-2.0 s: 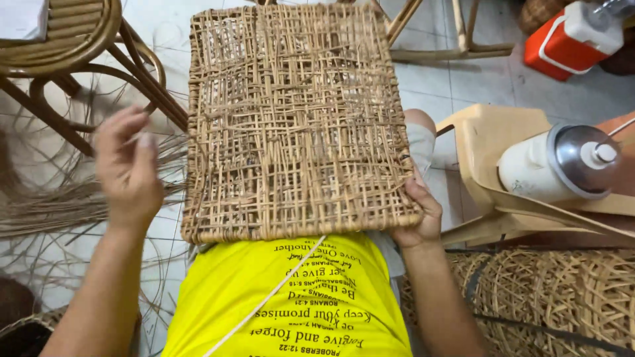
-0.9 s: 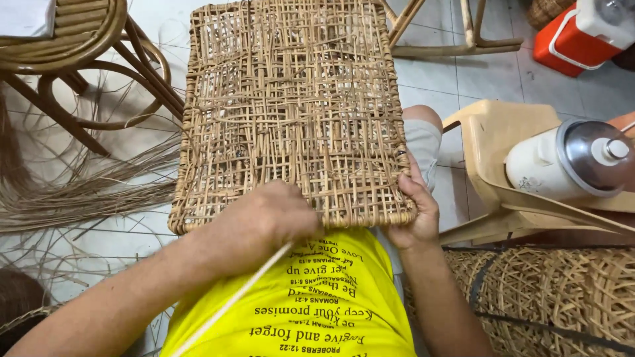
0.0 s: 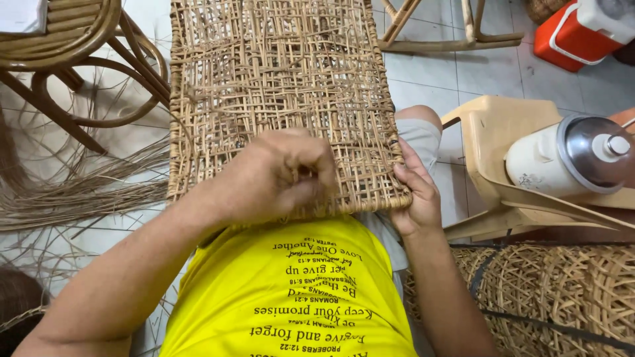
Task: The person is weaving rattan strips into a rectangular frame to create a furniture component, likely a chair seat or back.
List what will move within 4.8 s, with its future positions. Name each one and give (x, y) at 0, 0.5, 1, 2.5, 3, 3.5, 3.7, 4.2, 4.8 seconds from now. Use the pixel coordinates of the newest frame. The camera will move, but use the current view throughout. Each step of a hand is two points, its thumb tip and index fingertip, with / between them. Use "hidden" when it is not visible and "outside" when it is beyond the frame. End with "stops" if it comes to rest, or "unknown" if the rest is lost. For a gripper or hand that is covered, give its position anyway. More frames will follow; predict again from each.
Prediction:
long thin rattan strip: (184, 129) (260, 28) (280, 46) (294, 73) (296, 45) (295, 38) (305, 23) (339, 54) (334, 82)
red-handled scissors: hidden hidden hidden hidden hidden hidden (552, 121) (395, 26) (390, 37)
left hand: (324, 183)/(326, 188) (302, 147)/(307, 109) (301, 129)/(299, 81) (297, 49)/(292, 40) (296, 0)/(297, 2) outside outside outside outside/(376, 20)
right hand: (397, 169)/(399, 140) (369, 176)/(397, 136) (309, 202)/(299, 177) (622, 192)/(627, 184) unknown

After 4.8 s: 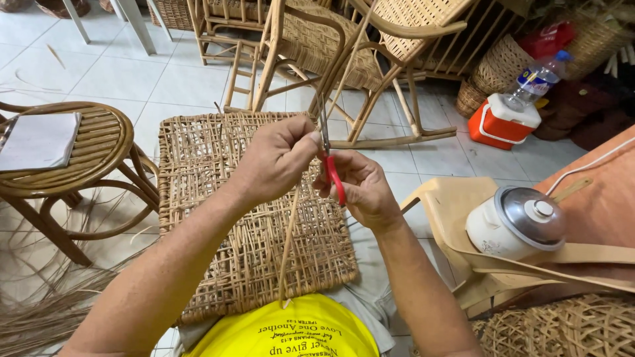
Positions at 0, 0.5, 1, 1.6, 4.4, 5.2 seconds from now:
long thin rattan strip: (297, 188) (290, 195) (299, 211) (314, 250) (133, 210) (369, 248)
red-handled scissors: (328, 159) (326, 170) (325, 186) (331, 244) hidden hidden
left hand: (313, 130)/(316, 152) (304, 135)/(306, 156) (316, 169)/(310, 137) (319, 245)/(344, 198) (212, 169)/(215, 177) (318, 282)/(339, 270)
right hand: (331, 192)/(323, 157) (336, 204)/(317, 173) (334, 220)/(318, 192) (344, 277)/(321, 250) unknown

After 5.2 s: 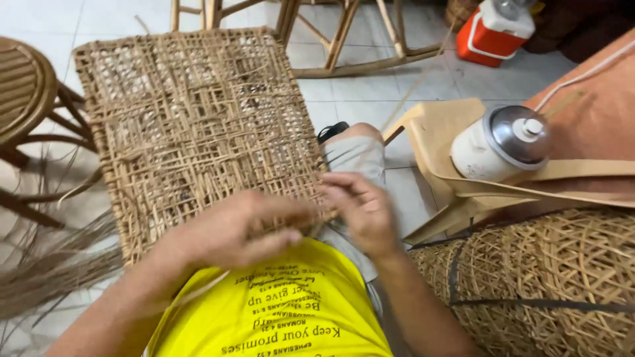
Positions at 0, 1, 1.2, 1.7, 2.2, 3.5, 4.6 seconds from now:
rectangular woven rattan panel: (203, 134) (206, 146) (202, 144) (176, 105) (189, 61) (178, 130) (196, 146)
long thin rattan strip: (347, 188) (260, 220) (185, 139) (209, 68) outside (197, 98) (198, 212)
left hand: (291, 232)/(314, 216) (262, 218)/(258, 223) (253, 202)/(252, 208) (244, 154)/(229, 160) outside (231, 169)/(219, 180) (244, 218)/(248, 215)
right hand: (331, 193)/(324, 175) (315, 215)/(323, 178) (317, 232)/(331, 171) (266, 174)/(262, 147) (266, 64)/(253, 47) (258, 199)/(250, 191) (334, 210)/(351, 182)

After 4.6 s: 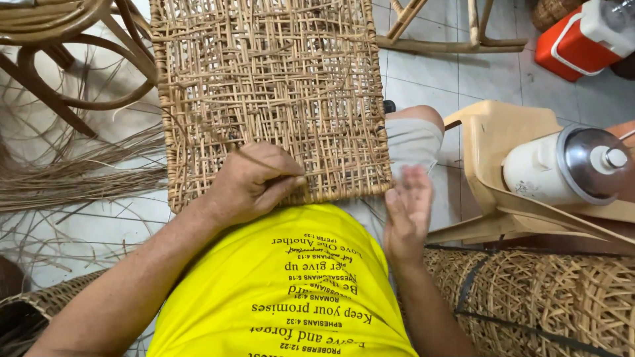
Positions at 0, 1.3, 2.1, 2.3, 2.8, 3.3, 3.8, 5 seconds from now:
rectangular woven rattan panel: (270, 89) (272, 100) (271, 97) (268, 97) stops
long thin rattan strip: (253, 161) (356, 110) (332, 90) (331, 90) (335, 91) (324, 104) (326, 99) (406, 123)
left hand: (298, 178)/(303, 177) (312, 204)/(295, 179) (292, 214)/(294, 177) (294, 211)/(296, 179) (291, 213)/(293, 177) (286, 212)/(284, 185) (294, 205)/(284, 185) (302, 206)/(284, 179)
right hand: (387, 194)/(411, 169) (327, 137)/(322, 138) (315, 103)/(317, 112) (313, 111)/(316, 119) (319, 104)/(316, 103) (318, 73)/(324, 87) (326, 50)/(326, 56) (466, 63)/(477, 29)

